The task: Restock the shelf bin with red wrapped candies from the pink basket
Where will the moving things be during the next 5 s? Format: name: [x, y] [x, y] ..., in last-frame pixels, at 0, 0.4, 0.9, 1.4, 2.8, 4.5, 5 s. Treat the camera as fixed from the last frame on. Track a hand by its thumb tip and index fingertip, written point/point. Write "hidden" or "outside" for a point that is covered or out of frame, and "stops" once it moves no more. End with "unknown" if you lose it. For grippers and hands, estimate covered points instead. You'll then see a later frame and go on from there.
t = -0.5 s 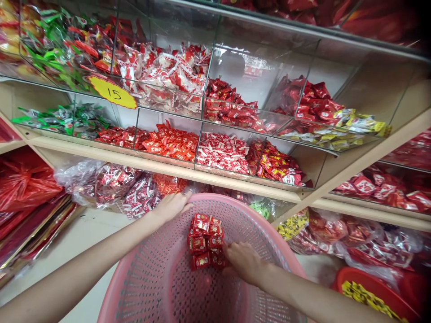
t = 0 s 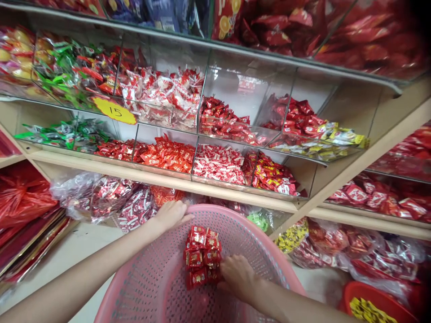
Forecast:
pink plastic basket: [199, 287] [209, 243] [214, 231] [213, 230] [213, 223] [213, 225] [214, 228]
left hand: [194, 214]/[187, 208] [217, 210]/[206, 207] [214, 210]/[204, 208] stops
right hand: [220, 285]/[224, 275] [221, 199]/[229, 202] [223, 121]/[239, 127] [218, 123]/[230, 119] [224, 110]/[229, 118] [207, 120]/[217, 119] [213, 124]/[222, 117]

